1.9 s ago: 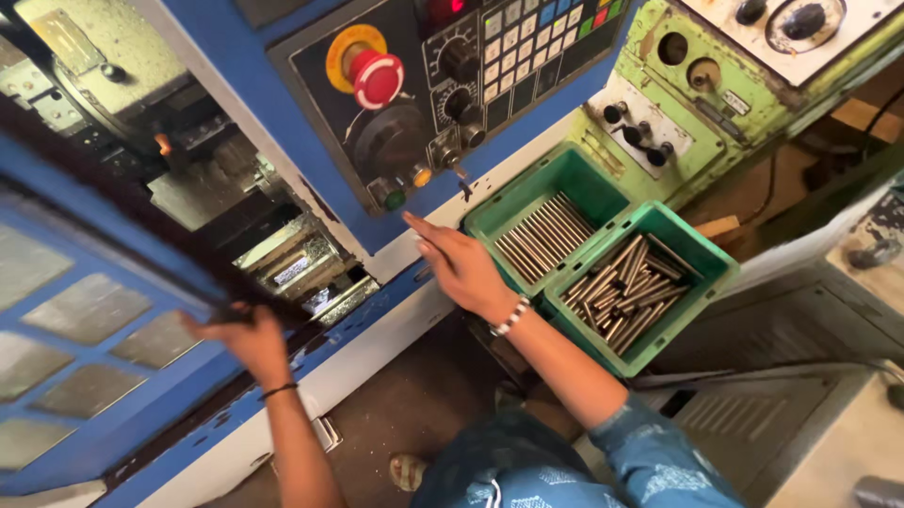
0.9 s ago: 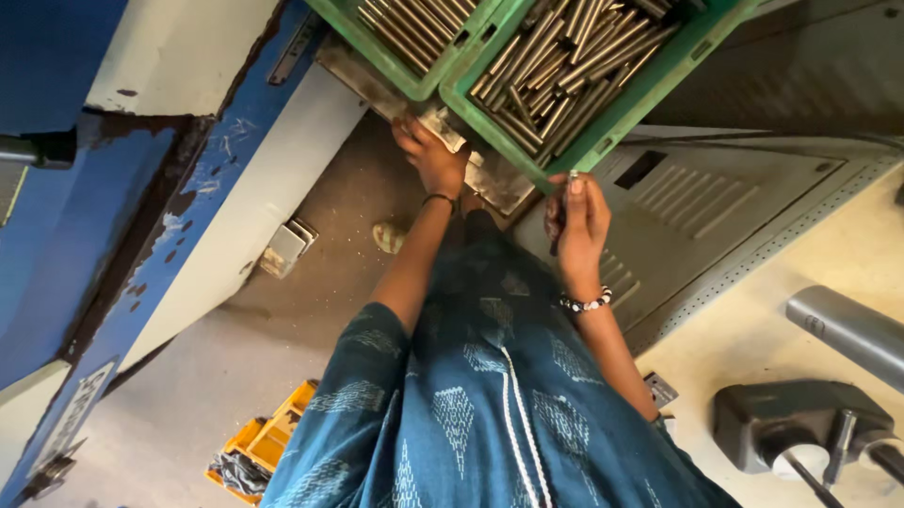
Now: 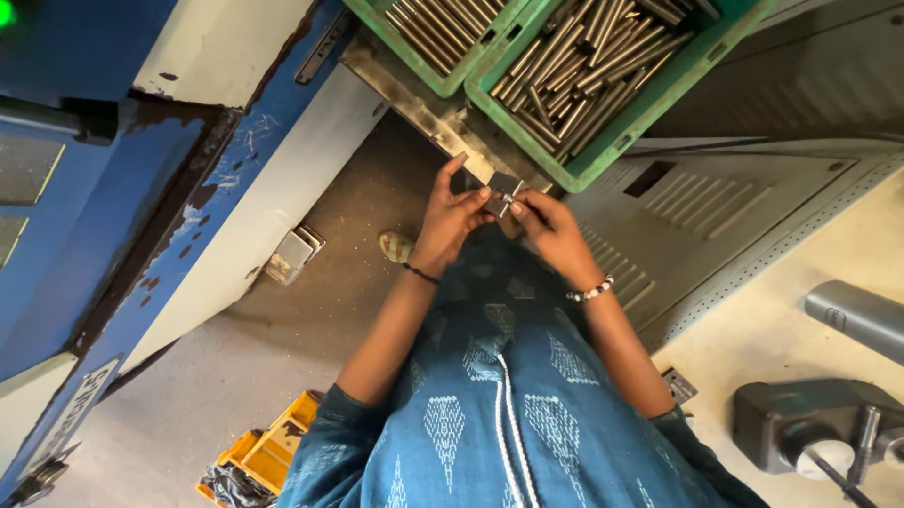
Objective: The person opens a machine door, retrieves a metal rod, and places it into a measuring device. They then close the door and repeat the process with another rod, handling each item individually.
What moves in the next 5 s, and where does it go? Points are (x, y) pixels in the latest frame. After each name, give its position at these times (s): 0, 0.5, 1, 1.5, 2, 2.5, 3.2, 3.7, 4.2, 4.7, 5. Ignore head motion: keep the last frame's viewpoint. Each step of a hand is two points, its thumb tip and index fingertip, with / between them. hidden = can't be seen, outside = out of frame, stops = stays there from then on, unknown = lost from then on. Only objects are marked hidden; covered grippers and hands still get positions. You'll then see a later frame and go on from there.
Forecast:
steel rod: (511, 202) (503, 213) (554, 205) (548, 268) (568, 364) outside outside (674, 456) (624, 433) (705, 498) (690, 474)
steel rod: hidden hidden hidden (470, 152) (559, 240) (684, 363) (703, 396) (710, 373) (649, 298) (681, 350) (697, 386)
small steel gauge plate: (501, 193) (495, 207) (477, 161) hidden hidden hidden hidden hidden hidden hidden hidden
dark slotted snap gauge: hidden hidden hidden (671, 394) (671, 394) (671, 394) (679, 395) (671, 393) (639, 335) (680, 377) (700, 415)
left hand: (486, 190)/(467, 156) (480, 206)/(463, 156) (493, 169)/(477, 145) (469, 162)/(460, 129) (545, 341)/(557, 336) (657, 404)/(692, 380) (655, 404)/(719, 377) (661, 401)/(719, 356) (643, 338)/(658, 290) (686, 378)/(706, 340) (705, 420)/(725, 381)
right hand: (513, 207)/(512, 206) (512, 217)/(511, 233) (529, 191)/(544, 216) (538, 265)/(545, 255) (553, 359)/(579, 347) (835, 488)/outside (724, 480)/(743, 485) (633, 459)/(648, 452) (632, 448)/(660, 451) (689, 504)/(694, 502) (679, 483)/(689, 483)

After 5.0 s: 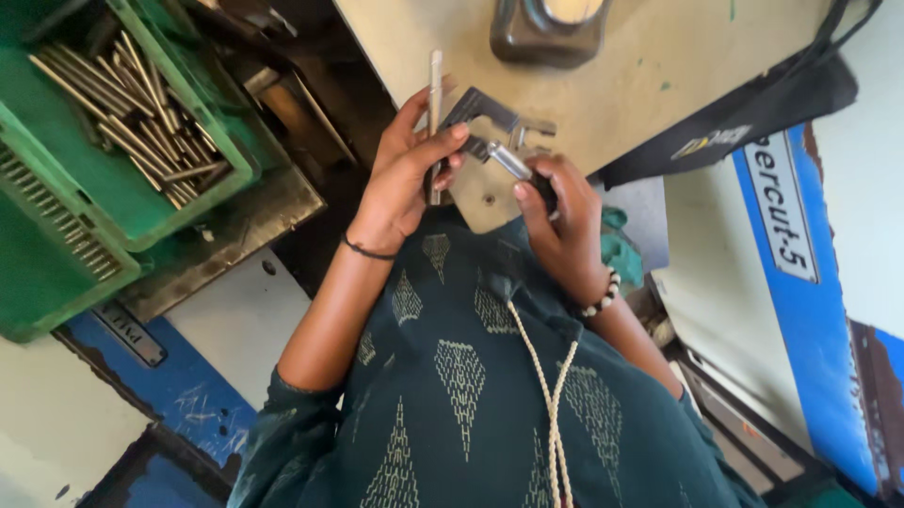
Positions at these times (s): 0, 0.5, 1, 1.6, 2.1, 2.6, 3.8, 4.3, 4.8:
steel rod: (520, 169) (523, 201) (508, 224) (503, 230) (503, 247) (547, 205) (585, 195) (570, 209) (566, 194)
steel rod: (435, 124) (476, 161) (464, 182) (449, 193) (462, 198) (424, 139) (535, 164) (540, 184) (502, 147)
dark slotted snap gauge: (482, 124) (505, 189) (494, 214) (488, 218) (493, 238) (458, 175) (450, 136) stops
silver slotted snap gauge: (534, 135) (534, 135) (534, 135) (534, 135) (534, 135) (534, 135) (531, 161) (531, 197) (519, 186)
left hand: (463, 132)/(451, 82) (494, 189)/(500, 117) (488, 206)/(497, 142) (478, 211)/(472, 146) (487, 235)/(477, 149) (452, 170)/(407, 95) (523, 182)/(527, 114) (529, 209)/(542, 140) (515, 174)/(510, 135)
right hand: (522, 188)/(533, 172) (534, 218)/(530, 223) (518, 251)/(513, 245) (515, 253)/(506, 256) (517, 260)/(496, 245) (521, 201)/(546, 221) (554, 203)/(561, 188) (545, 220)/(544, 218) (556, 221)/(566, 187)

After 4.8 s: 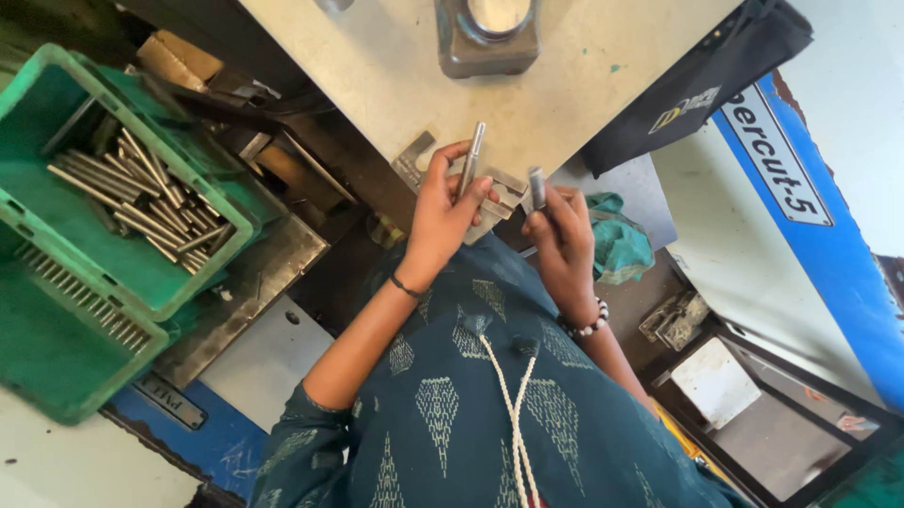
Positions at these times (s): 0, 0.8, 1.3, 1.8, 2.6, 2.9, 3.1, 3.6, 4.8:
steel rod: (538, 190) (507, 194) (523, 210) (528, 210) (553, 272) (616, 340) (647, 416) outside outside
steel rod: (470, 161) (471, 166) (505, 160) (506, 154) (446, 157) (562, 286) (637, 361) outside outside
silver slotted snap gauge: (496, 193) (499, 203) (527, 201) (535, 198) (470, 158) (470, 158) (470, 158) hidden hidden
left hand: (488, 183)/(475, 148) (489, 188)/(457, 138) (510, 188)/(482, 105) (517, 173)/(470, 105) (451, 176)/(430, 109) (561, 295)/(578, 244) (628, 369)/(661, 331) outside outside
right hand: (535, 218)/(537, 185) (521, 224)/(531, 208) (535, 229)/(546, 217) (527, 232)/(527, 222) (532, 275)/(532, 263) (591, 343)/(589, 325) (627, 419)/(621, 400) outside outside

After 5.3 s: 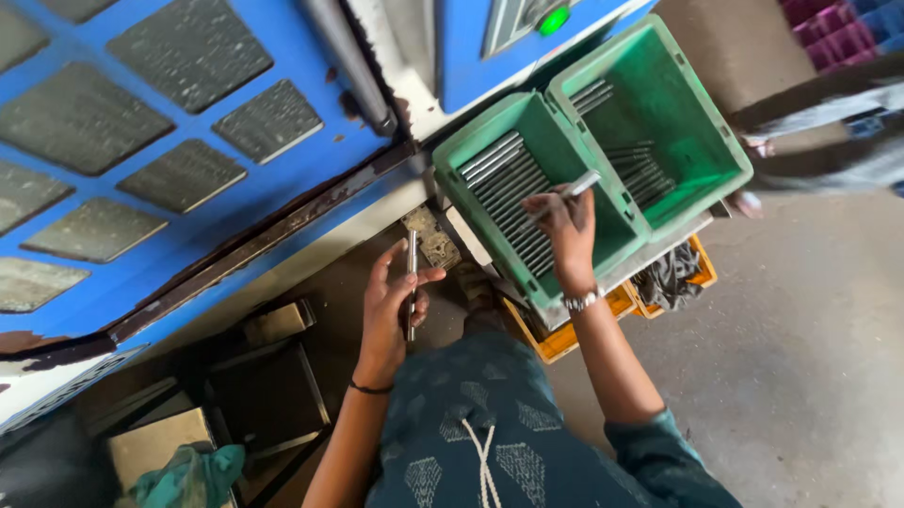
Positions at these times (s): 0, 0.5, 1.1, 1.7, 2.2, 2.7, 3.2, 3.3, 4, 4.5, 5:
steel rod: (562, 199) (497, 176) (494, 167) hidden hidden hidden hidden hidden hidden hidden hidden
steel rod: (411, 285) (421, 259) (418, 264) (387, 283) (444, 218) (422, 236) (449, 190) (451, 191) (436, 218) (437, 231) (437, 239)
left hand: (412, 275)/(404, 244) (424, 252)/(409, 229) (428, 254)/(403, 234) (401, 282)/(351, 259) (419, 237)/(387, 199) (387, 65)/(312, 23) (387, 75)/(343, 51) (390, 79)/(342, 51) (391, 77)/(363, 66) stops
right hand: (557, 197)/(560, 191) (498, 180)/(508, 177) (470, 199)/(479, 174) (496, 173)/(502, 165) (442, 233)/(442, 235) (434, 242)/(432, 232) (450, 205)/(451, 203) (451, 206)/(454, 206) (448, 231)/(454, 223) (444, 241)/(448, 231) (443, 247)/(446, 240)

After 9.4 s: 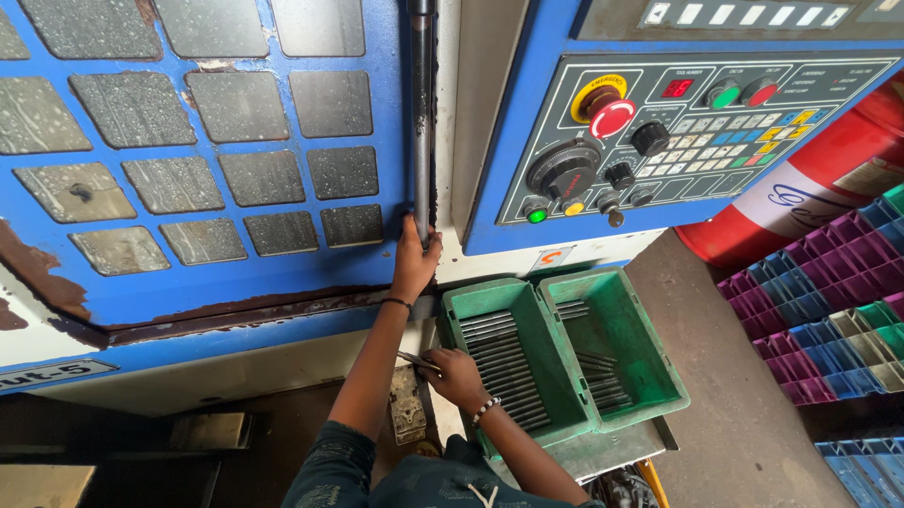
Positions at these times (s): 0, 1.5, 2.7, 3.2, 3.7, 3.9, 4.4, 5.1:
steel rod: (420, 361) (420, 362) (420, 364) (422, 376) (420, 378) stops
right hand: (422, 370)/(426, 362) (421, 370)/(424, 362) (421, 371)/(425, 363) (421, 383)/(431, 376) stops

